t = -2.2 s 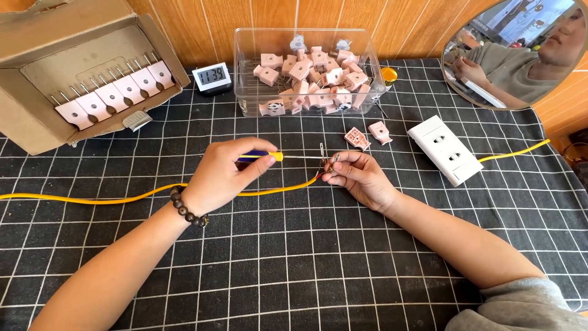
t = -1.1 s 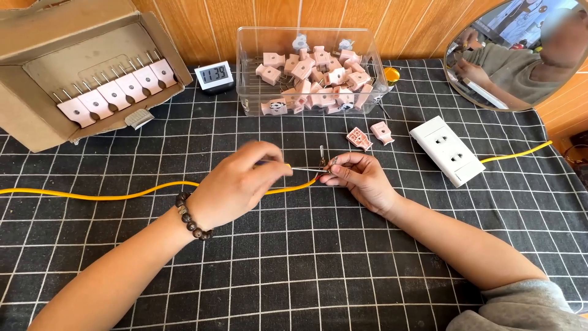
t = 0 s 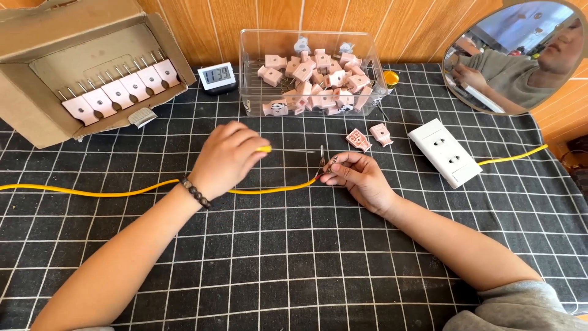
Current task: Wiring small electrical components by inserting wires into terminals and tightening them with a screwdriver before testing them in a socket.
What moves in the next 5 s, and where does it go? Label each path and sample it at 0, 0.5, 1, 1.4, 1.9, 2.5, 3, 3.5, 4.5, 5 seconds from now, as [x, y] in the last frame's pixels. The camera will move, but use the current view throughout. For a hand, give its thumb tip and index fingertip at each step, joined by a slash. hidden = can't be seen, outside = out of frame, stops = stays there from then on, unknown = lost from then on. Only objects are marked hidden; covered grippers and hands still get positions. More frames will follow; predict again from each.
yellow cable with metal prongs: [154, 187] [158, 193] [159, 192] [161, 193] [163, 201] [167, 205] [167, 211] [167, 206] [158, 229] [157, 231]
pink plug housing base: [358, 140] [358, 140] [353, 139] [345, 158] [330, 170] [330, 175] [325, 181] [320, 197] [316, 206] [317, 209]
left hand: [265, 155]/[266, 146] [294, 193]/[294, 189] [292, 190]/[294, 191] [294, 189]/[305, 179] [292, 195]/[310, 187] [296, 205]/[316, 190] [295, 217]/[314, 205] [302, 188]/[313, 184] [302, 189]/[310, 192] [304, 192]/[308, 197]
right hand: [334, 167]/[329, 164] [341, 162]/[337, 158] [354, 145]/[350, 135] [340, 161]/[334, 149] [327, 177]/[320, 157] [325, 172]/[319, 162] [324, 173]/[316, 165] [313, 193]/[303, 188] [315, 201]/[302, 201] [312, 206]/[305, 210]

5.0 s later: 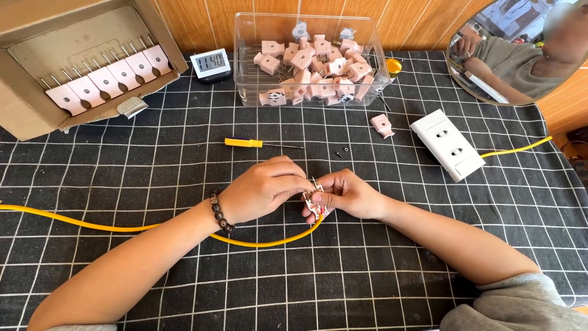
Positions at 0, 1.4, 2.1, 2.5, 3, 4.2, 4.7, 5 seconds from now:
yellow cable with metal prongs: [150, 227] [153, 226] [155, 224] [155, 224] [155, 222] [157, 218] [158, 217] [216, 223]
pink plug housing base: [316, 202] [316, 197] [314, 197] [314, 198] [312, 199] [315, 194] [316, 194] [321, 189]
left hand: [303, 186]/[308, 191] [308, 198]/[312, 180] [304, 189]/[308, 184] [302, 184]/[303, 183] [303, 186]/[307, 183] [307, 194]/[312, 173] [309, 193]/[312, 174] [312, 184]/[318, 176]
right hand: [311, 200]/[304, 204] [310, 198]/[303, 202] [310, 197]/[301, 198] [310, 197]/[300, 196] [309, 201]/[299, 199] [309, 193]/[299, 191] [309, 193]/[299, 191] [313, 185]/[305, 187]

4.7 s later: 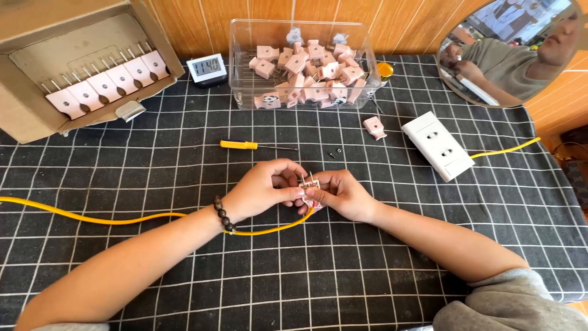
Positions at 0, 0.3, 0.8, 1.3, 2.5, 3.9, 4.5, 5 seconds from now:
yellow cable with metal prongs: [156, 216] [212, 222] [160, 208] [173, 205] [153, 212] [165, 203] [162, 198] [165, 197]
pink plug housing base: [310, 193] [314, 188] [314, 188] [315, 181] [319, 185] [316, 187] [319, 182] [325, 174]
pink plug housing cover: [374, 128] [374, 128] [374, 128] [374, 128] [384, 138] [317, 178] [319, 176] [326, 171]
left hand: [303, 192]/[307, 175] [306, 183]/[312, 176] [306, 186]/[313, 175] [308, 179]/[305, 159] [384, 144]/[379, 123] [311, 193]/[319, 179] [312, 193]/[320, 182] [330, 224]/[345, 220]
right hand: [303, 192]/[294, 191] [306, 185]/[299, 187] [309, 183]/[300, 185] [308, 179]/[300, 178] [315, 170]/[307, 174] [313, 186]/[305, 167] [315, 185]/[308, 169] [320, 177]/[313, 166]

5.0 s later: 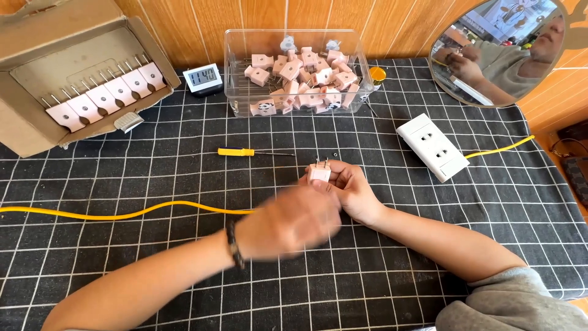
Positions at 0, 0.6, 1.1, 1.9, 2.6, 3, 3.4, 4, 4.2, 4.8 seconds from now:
yellow cable with metal prongs: [161, 205] [163, 216] [156, 231] [131, 171] [142, 191] [148, 185] stops
pink plug housing base: [319, 177] [329, 184] [319, 205] [287, 160] [288, 171] [291, 173] stops
pink plug housing cover: [320, 174] [336, 181] [319, 190] [291, 158] [291, 166] [296, 168] stops
white power socket strip: [433, 147] [433, 147] [433, 147] [408, 159] [300, 193] [304, 195] stops
left hand: [323, 227]/[338, 222] [307, 195]/[305, 176] [318, 206]/[321, 205] [287, 158]/[281, 152] [300, 175]/[293, 169] [303, 174]/[296, 166] stops
right hand: [314, 180]/[307, 170] [334, 181]/[317, 174] [320, 188]/[314, 207] [403, 187]/[427, 137] [288, 215]/[313, 191] [328, 206]/[326, 183] [340, 208]/[327, 175] [326, 203]/[317, 182] [337, 196]/[334, 157] [327, 200]/[318, 187]

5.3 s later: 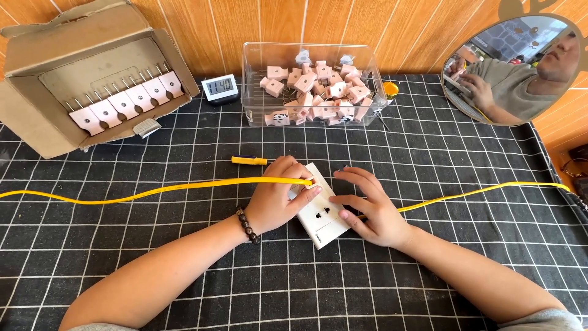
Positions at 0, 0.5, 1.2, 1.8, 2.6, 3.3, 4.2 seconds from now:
right hand: [341, 211]/[333, 199] [346, 212]/[338, 178] [342, 212]/[329, 195] [352, 209]/[351, 168] [340, 218]/[328, 198] [346, 215]/[338, 179] [330, 256]/[322, 197]

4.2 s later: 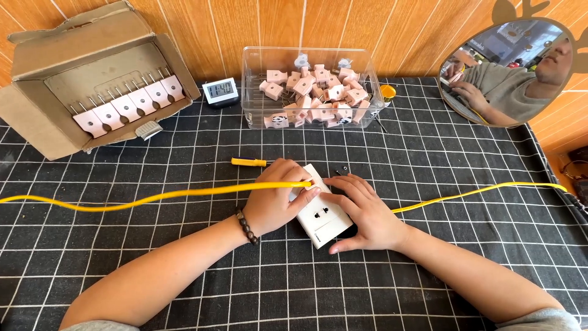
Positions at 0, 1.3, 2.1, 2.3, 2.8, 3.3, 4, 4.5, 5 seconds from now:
yellow cable with metal prongs: [161, 196] [166, 207] stops
pink plug housing base: [305, 188] [322, 210] stops
pink plug housing cover: [311, 184] [327, 205] stops
left hand: [315, 190]/[310, 182] [328, 213]/[321, 205] stops
right hand: [328, 256]/[321, 197] [345, 225]/[342, 178] [340, 211]/[331, 195] [340, 210]/[331, 185] [344, 212]/[335, 183] [342, 214]/[330, 197] [347, 210]/[346, 171] [345, 211]/[331, 183] [347, 212]/[329, 194]

